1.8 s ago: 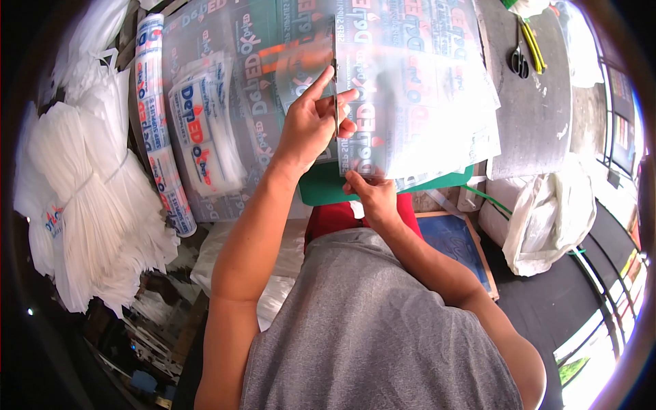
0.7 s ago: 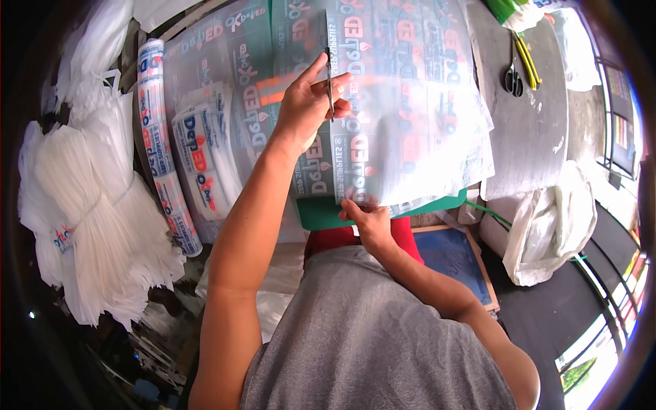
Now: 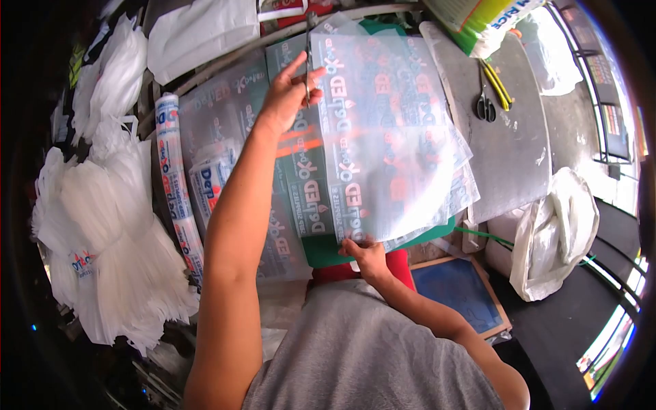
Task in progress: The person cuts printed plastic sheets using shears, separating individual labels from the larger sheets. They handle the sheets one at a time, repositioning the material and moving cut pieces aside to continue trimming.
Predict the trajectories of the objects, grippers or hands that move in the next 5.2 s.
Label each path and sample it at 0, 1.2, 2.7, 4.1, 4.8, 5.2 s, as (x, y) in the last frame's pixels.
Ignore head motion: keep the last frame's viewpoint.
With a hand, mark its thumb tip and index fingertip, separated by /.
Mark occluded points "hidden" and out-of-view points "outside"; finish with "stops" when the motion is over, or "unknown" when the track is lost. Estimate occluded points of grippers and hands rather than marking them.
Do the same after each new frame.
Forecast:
large silver metal shears: (308, 68) (271, 271) (277, 288) (318, 291) (341, 271) (342, 269)
translucent printed plastic label sheet: (374, 133) (384, 137) (390, 146) (360, 143) (361, 160) (365, 159)
left hand: (317, 74)/(306, 54) (259, 291)/(273, 284) (286, 317)/(285, 291) (322, 318)/(314, 288) (349, 293)/(337, 259) (349, 294)/(339, 261)
right hand: (346, 239)/(347, 234) (369, 216)/(359, 217) (368, 216)/(360, 220) (357, 222)/(355, 223) (355, 235)/(357, 220) (354, 238)/(358, 223)

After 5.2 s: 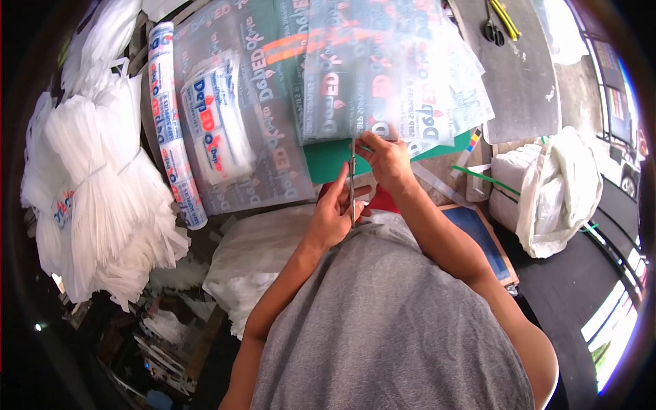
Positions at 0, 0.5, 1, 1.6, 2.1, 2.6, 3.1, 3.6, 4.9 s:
large silver metal shears: (353, 174) (349, 184) (350, 173) (351, 174) (352, 168) (353, 177) (357, 176) (351, 165) (353, 143)
translucent printed plastic label sheet: (377, 49) (400, 46) (376, 42) (375, 46) (375, 46) (396, 52) (397, 38) (380, 49) (377, 48)
left hand: (361, 204)/(348, 166) (361, 204)/(350, 167) (357, 200)/(343, 164) (359, 201)/(344, 164) (361, 194)/(346, 157) (370, 190)/(360, 159) (367, 197)/(365, 182) (363, 191)/(349, 158) (362, 173)/(350, 138)
right hand: (366, 135)/(370, 120) (368, 130)/(364, 126) (363, 129)/(367, 117) (364, 130)/(367, 119) (363, 132)/(364, 123) (368, 135)/(363, 135) (374, 129)/(369, 119) (359, 146)/(359, 133) (368, 138)/(368, 136)

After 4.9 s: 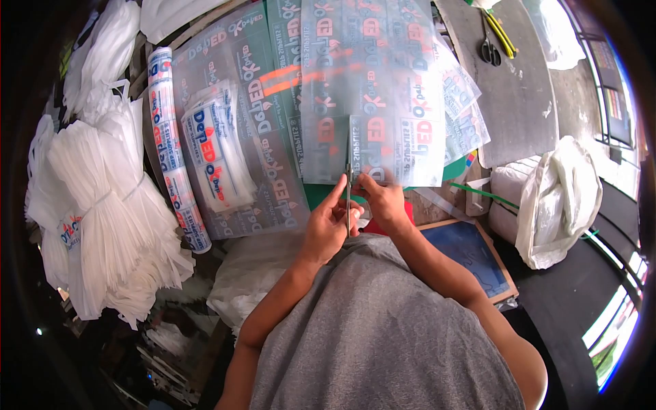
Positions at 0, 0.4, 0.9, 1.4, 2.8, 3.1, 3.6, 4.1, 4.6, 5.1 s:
large silver metal shears: (348, 179) (351, 162) (364, 152) (357, 154) (348, 144) (355, 146) (354, 144) (354, 141) (351, 136) (351, 126)
translucent printed plastic label sheet: (371, 80) (374, 81) (391, 87) (399, 79) (362, 73) (369, 76) stops
left hand: (357, 209)/(345, 174) (360, 187)/(347, 154) (369, 178)/(357, 144) (346, 175)/(355, 150) (355, 170)/(349, 144) (361, 174)/(351, 147) (362, 168)/(351, 142) (364, 169)/(349, 138) (362, 160)/(347, 133) (362, 147)/(349, 120)
right hand: (363, 172)/(364, 170) (366, 175)/(368, 168) (369, 175)/(371, 165) (375, 179)/(371, 173) (362, 191)/(363, 172) (370, 178)/(371, 167) (368, 180)/(369, 172) (367, 181)/(368, 172) (366, 185)/(367, 177) (364, 186)/(366, 178)

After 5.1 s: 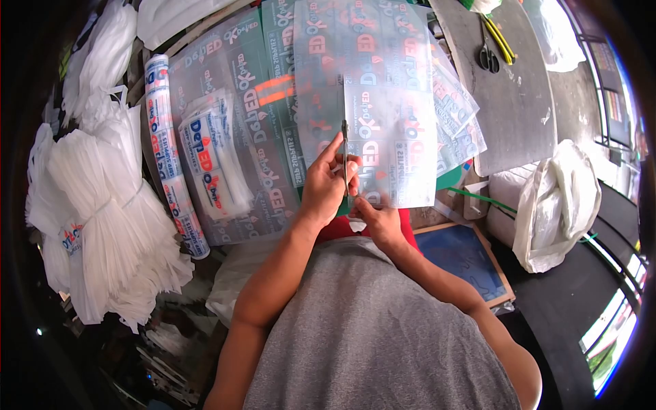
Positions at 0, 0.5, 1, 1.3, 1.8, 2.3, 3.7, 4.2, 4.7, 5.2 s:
large silver metal shears: (344, 138) (345, 125) (346, 120) (345, 117) (345, 109) (345, 103) (348, 63) (351, 5) (259, 142) (278, 248)
translucent printed plastic label sheet: (364, 90) (367, 91) (369, 91) (369, 90) (370, 92) (372, 91) (381, 91) (390, 96) (386, 96) (383, 92)
left hand: (355, 161)/(343, 132) (355, 146)/(344, 120) (355, 141)/(343, 114) (356, 138)/(345, 113) (353, 128)/(342, 103) (355, 122)/(344, 97) (357, 77)/(347, 60) (361, 16)/(352, 1) (238, 159)/(257, 152) (261, 276)/(285, 247)
right hand: (358, 197)/(361, 188) (359, 197)/(360, 191) (359, 197)/(362, 192) (359, 197)/(361, 190) (359, 198)/(361, 192) (359, 197)/(361, 190) (364, 195)/(365, 189) (364, 199)/(366, 190) (380, 186)/(367, 182) (374, 183)/(368, 179)

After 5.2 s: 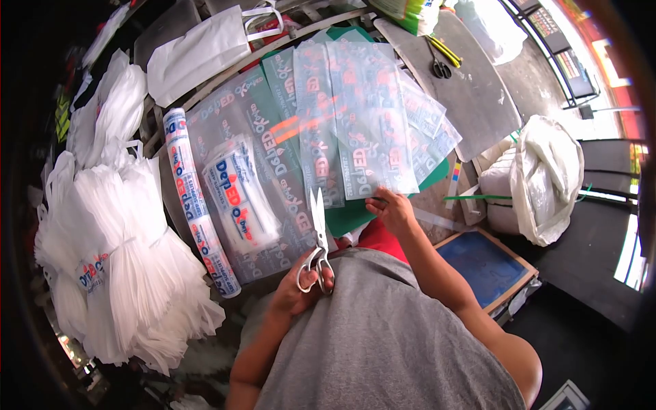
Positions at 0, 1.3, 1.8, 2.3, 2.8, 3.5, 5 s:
large silver metal shears: (320, 244) (345, 240) (357, 231) (353, 229) (355, 229) (355, 233) (362, 237)
translucent printed plastic label sheet: (371, 115) (369, 119) (360, 129) (361, 131) (361, 132) (362, 133) (371, 132)
left hand: (310, 268)/(324, 247) (345, 269)/(340, 240) (363, 256)/(352, 225) (360, 250)/(350, 222) (361, 253)/(349, 222) (361, 257)/(351, 228) (368, 257)/(359, 227)
right hand: (383, 184)/(377, 185) (382, 179)/(382, 177) (365, 196)/(367, 190) (367, 197)/(365, 193) (367, 198)/(366, 194) (367, 197)/(366, 195) (375, 201)/(375, 200)

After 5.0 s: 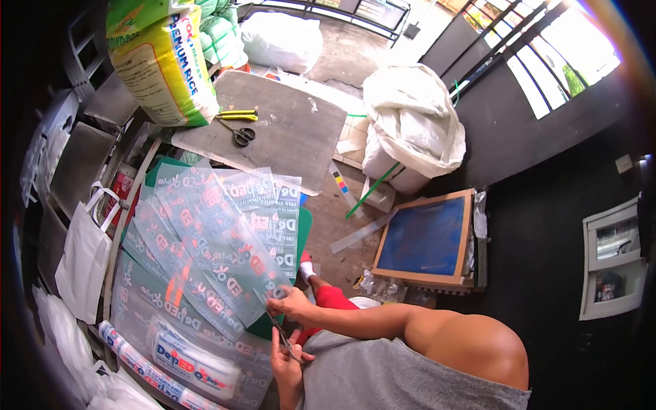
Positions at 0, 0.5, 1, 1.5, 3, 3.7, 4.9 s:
large silver metal shears: (282, 333) (277, 328) (280, 329) (274, 320) (241, 285) stops
left hand: (298, 344)/(275, 326) (295, 342)/(273, 326) (296, 342)/(273, 326) (290, 334)/(267, 317) (255, 298)/(236, 281) stops
right hand: (268, 299)/(270, 295) (268, 302)/(269, 299) (271, 303)/(272, 299) (276, 306)/(277, 303) (280, 307)/(280, 304) stops

